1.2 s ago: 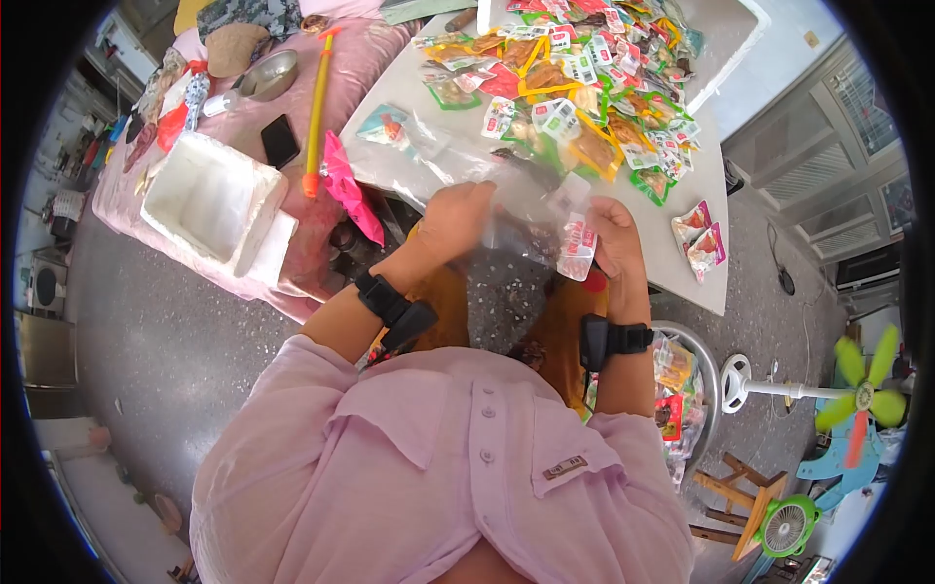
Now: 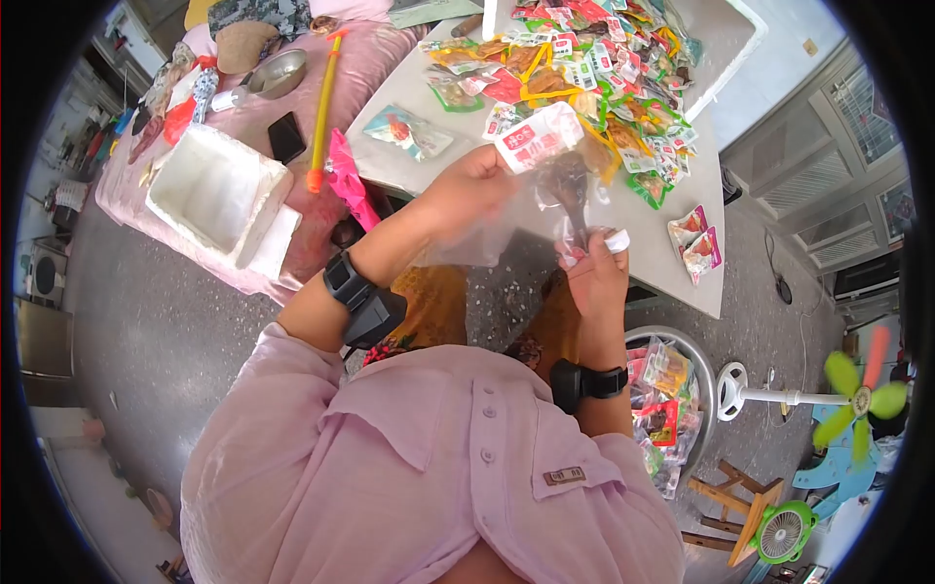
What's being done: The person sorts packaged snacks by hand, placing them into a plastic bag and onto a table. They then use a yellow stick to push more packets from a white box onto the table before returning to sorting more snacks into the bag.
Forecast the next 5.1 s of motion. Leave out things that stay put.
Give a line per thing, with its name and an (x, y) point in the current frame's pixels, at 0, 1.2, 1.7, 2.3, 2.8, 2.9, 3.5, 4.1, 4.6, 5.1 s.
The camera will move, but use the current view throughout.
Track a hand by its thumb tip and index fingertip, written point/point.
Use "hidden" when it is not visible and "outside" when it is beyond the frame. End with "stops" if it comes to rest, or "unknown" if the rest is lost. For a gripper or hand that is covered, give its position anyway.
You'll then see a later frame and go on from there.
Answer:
clear plastic bag: (475, 219) (509, 194) (497, 185) (497, 190) (502, 188) (487, 187) (485, 184) (477, 192) (482, 193) (486, 196)
dark meat snack packet with red-white label: (561, 175) (524, 209) (502, 185) (488, 187) (475, 181) (473, 181) (469, 181) (470, 191) stops
dark meat snack packet with red-white label: (534, 172) (534, 172) (534, 172) (534, 172) (534, 172) (534, 172) (566, 153) (573, 224) (565, 242) (541, 227)
left hand: (518, 183)/(528, 166) (520, 214)/(523, 210) (509, 217)/(512, 211) (517, 234)/(521, 226) (505, 227)/(508, 221) (507, 230)/(508, 224) (510, 225)/(510, 225) (523, 214)/(520, 217) (522, 234)/(523, 227) (521, 224)/(520, 220)
right hand: (600, 241)/(599, 232) (562, 225)/(560, 221) (540, 218)/(536, 212) (530, 223)/(527, 217) (559, 206)/(562, 203) (561, 190)/(567, 184) (562, 170)/(567, 161) (583, 229)/(585, 206) (593, 257)/(582, 255) (572, 224)/(554, 220)

